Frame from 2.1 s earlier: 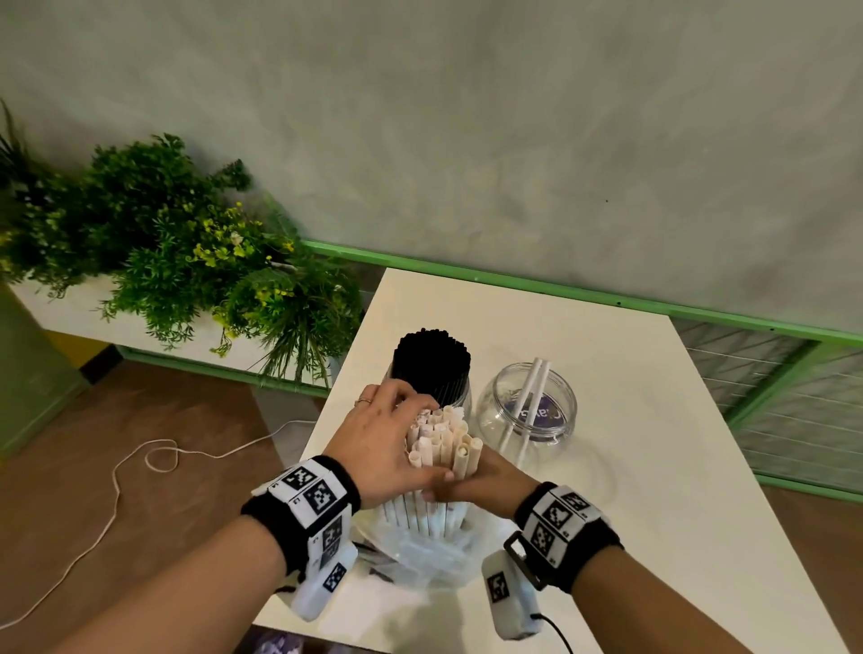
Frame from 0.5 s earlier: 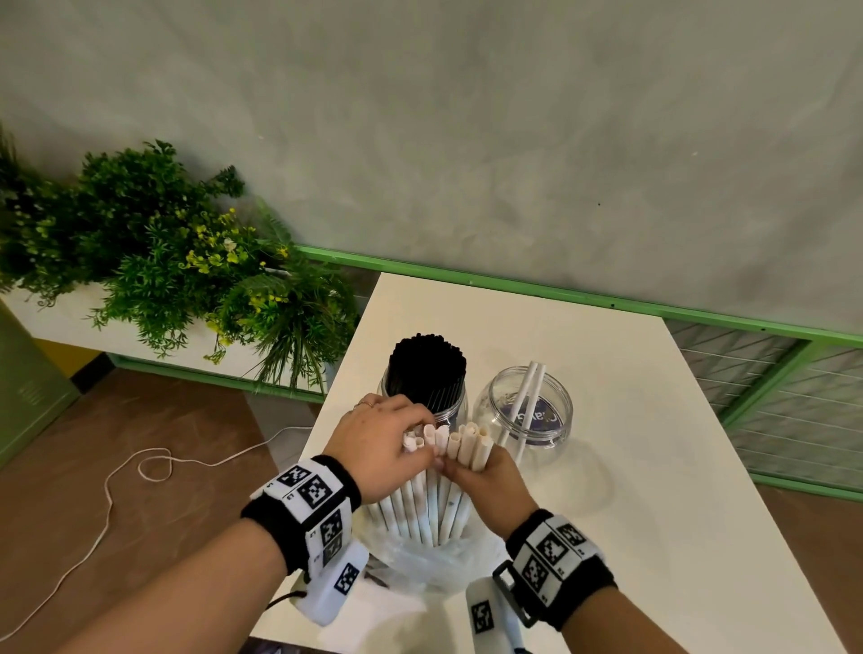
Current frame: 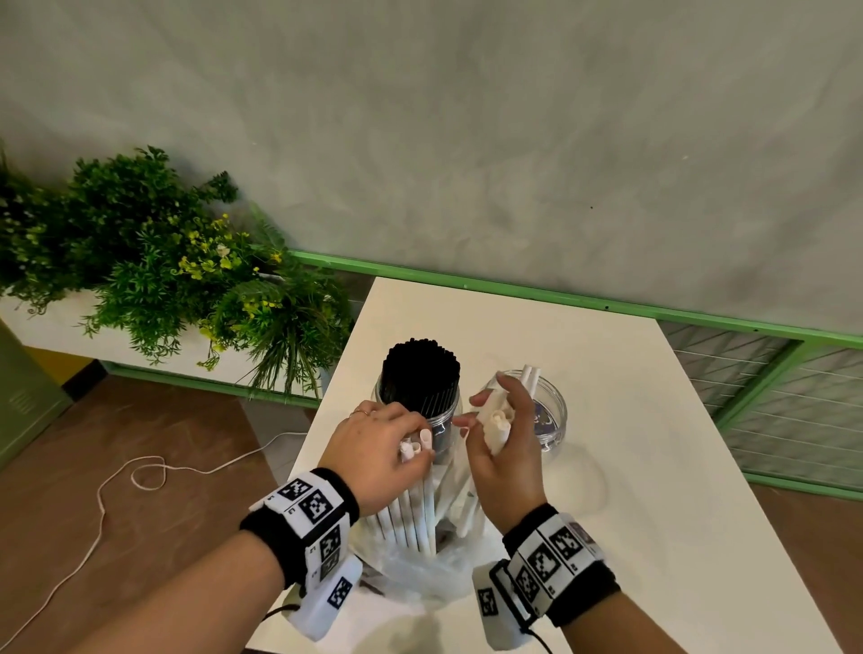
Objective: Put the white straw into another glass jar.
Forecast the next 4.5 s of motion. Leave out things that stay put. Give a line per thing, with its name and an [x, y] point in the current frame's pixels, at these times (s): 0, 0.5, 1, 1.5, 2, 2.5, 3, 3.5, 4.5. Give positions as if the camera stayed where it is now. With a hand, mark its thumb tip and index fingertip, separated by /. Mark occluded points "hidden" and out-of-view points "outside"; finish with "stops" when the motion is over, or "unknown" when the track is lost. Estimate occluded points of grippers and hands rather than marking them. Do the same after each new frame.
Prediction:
large bundle of white straws: [409, 499] [413, 504] [424, 504] [430, 504] [426, 500] stops
small bunch of white straws: [480, 458] [539, 405] [595, 359] [546, 406] [540, 411] [525, 415] [527, 411] [530, 410] [524, 415]
left hand: [430, 450]/[429, 438] [441, 449]/[437, 439] [447, 447]/[439, 437] stops
right hand: [474, 425]/[489, 384] [562, 351]/[579, 322] [606, 328]/[628, 303] [551, 367]/[556, 350] [552, 368]/[566, 349] [538, 368]/[539, 354] [524, 348]/[524, 340] [549, 342]/[534, 349] [538, 374]/[530, 366]

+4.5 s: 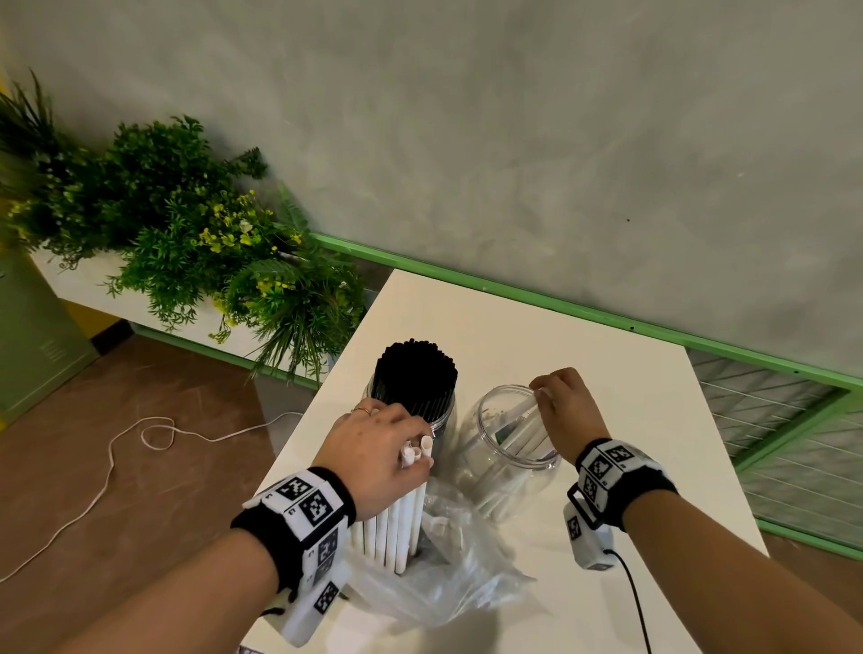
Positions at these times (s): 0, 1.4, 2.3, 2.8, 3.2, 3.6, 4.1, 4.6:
large bundle of white straws: [392, 516] [383, 514] [372, 512] [365, 518] [362, 522] [367, 524] [371, 524] [372, 516]
small bunch of white straws: hidden [427, 479] [423, 493] [429, 498] [424, 507] [421, 502] [465, 462] [589, 365]
left hand: [430, 458]/[427, 444] [400, 471]/[405, 438] [399, 458]/[404, 449] [399, 459]/[406, 450] [405, 462]/[409, 451] [404, 463]/[410, 451] [409, 461]/[413, 454] [408, 457]/[414, 453]
right hand: [543, 393]/[535, 383] [395, 484]/[401, 457] [423, 468]/[407, 433] [452, 457]/[436, 432] [438, 460]/[440, 434] [413, 476]/[434, 421] [487, 410]/[485, 377] [645, 338]/[674, 301]

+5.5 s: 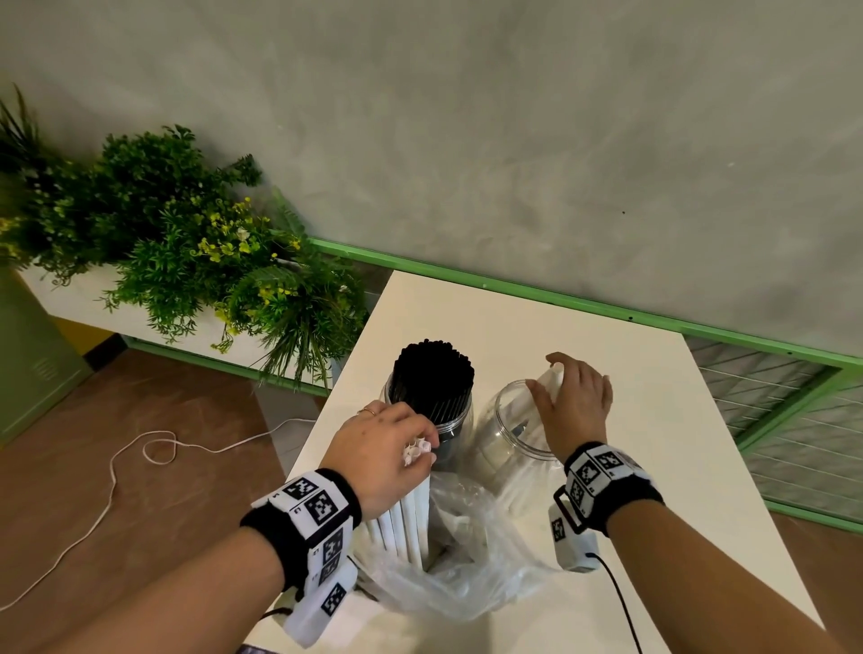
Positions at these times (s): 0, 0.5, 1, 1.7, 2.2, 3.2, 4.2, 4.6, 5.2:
right hand: [535, 381]/[549, 360] [566, 385]/[612, 342] [568, 395]/[566, 360] [528, 415]/[534, 391] [518, 402]/[517, 396] [516, 383]/[518, 356] [526, 373]/[529, 362] [524, 357]/[531, 356] [546, 391]/[547, 356]

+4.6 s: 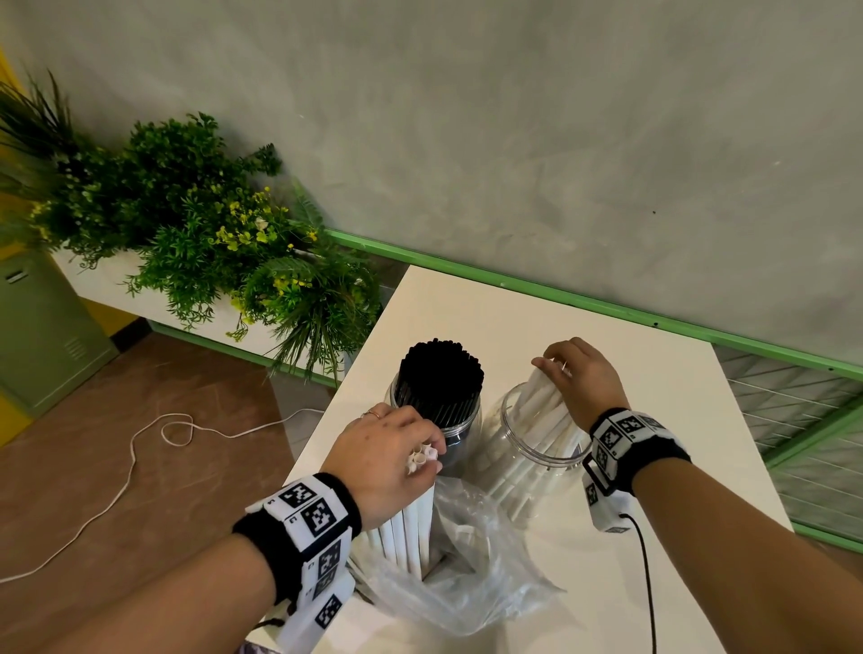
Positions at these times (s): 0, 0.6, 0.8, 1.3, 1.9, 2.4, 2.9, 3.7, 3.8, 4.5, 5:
large bundle of white straws: [406, 523] [406, 524] [405, 524] [404, 522] [402, 503] [406, 516] [390, 538] [385, 543] [384, 542] [392, 539] [391, 532]
small bunch of white straws: hidden hidden hidden hidden hidden [440, 485] [437, 497] [464, 502] [479, 491] [598, 398] [537, 429]
left hand: [437, 462]/[441, 452] [436, 464]/[441, 452] [436, 464]/[441, 452] [435, 462]/[439, 454] [420, 497]/[427, 427] [412, 488]/[420, 447] [410, 480]/[411, 460] [411, 479]/[414, 477] stops
right hand: [538, 362]/[545, 361] [559, 400]/[561, 363] [522, 452]/[529, 383] [534, 367]/[543, 372] [440, 474]/[435, 428] [414, 489]/[417, 454] [418, 487]/[420, 468] [491, 457]/[486, 432] [516, 442]/[515, 418] [662, 369]/[679, 344] [560, 377]/[562, 354]

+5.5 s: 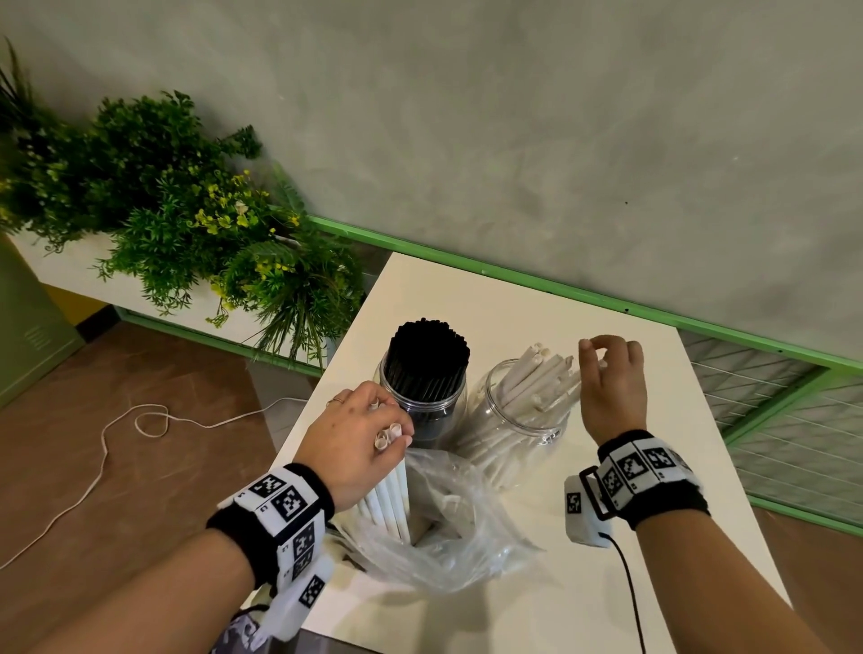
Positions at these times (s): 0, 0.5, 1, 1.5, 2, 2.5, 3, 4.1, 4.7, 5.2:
right hand: [588, 344]/[588, 346] [535, 404]/[544, 388] [537, 338]/[518, 328] [552, 392]/[564, 361] [567, 382]/[574, 375] [558, 382]/[561, 370] [554, 371]/[544, 360] [501, 358]/[519, 347] [521, 336]/[534, 343] [531, 371]/[536, 338]

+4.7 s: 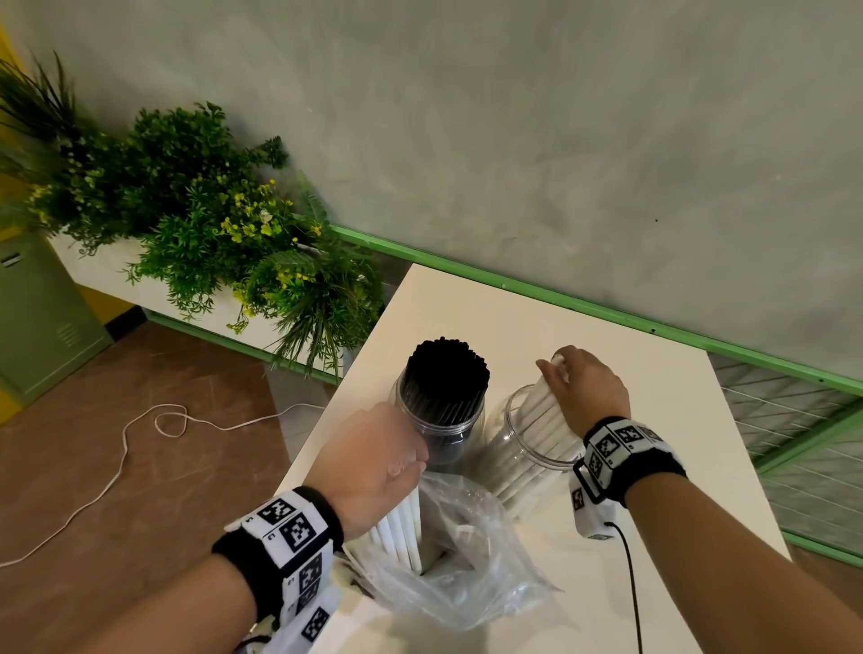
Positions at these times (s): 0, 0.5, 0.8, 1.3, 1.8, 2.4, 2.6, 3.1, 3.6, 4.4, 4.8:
small bunch of white straws: hidden hidden hidden hidden hidden [426, 481] [429, 485] [428, 486] [442, 482] [649, 372] [610, 392]
left hand: [420, 466]/[422, 466] [421, 465]/[423, 465] [422, 468]/[424, 467] [421, 469]/[425, 468] [430, 472]/[438, 413] [398, 477]/[402, 447] [398, 473]/[402, 448] [402, 460]/[410, 452] [404, 465]/[412, 454] stops
right hand: [544, 360]/[557, 366] [554, 398]/[559, 363] [539, 399]/[543, 368] [544, 389]/[554, 352] [421, 507]/[428, 427] [398, 490]/[403, 453] [400, 479]/[411, 459] [412, 475]/[423, 433] [427, 457]/[435, 450] [704, 340]/[748, 321] [653, 354]/[690, 329]

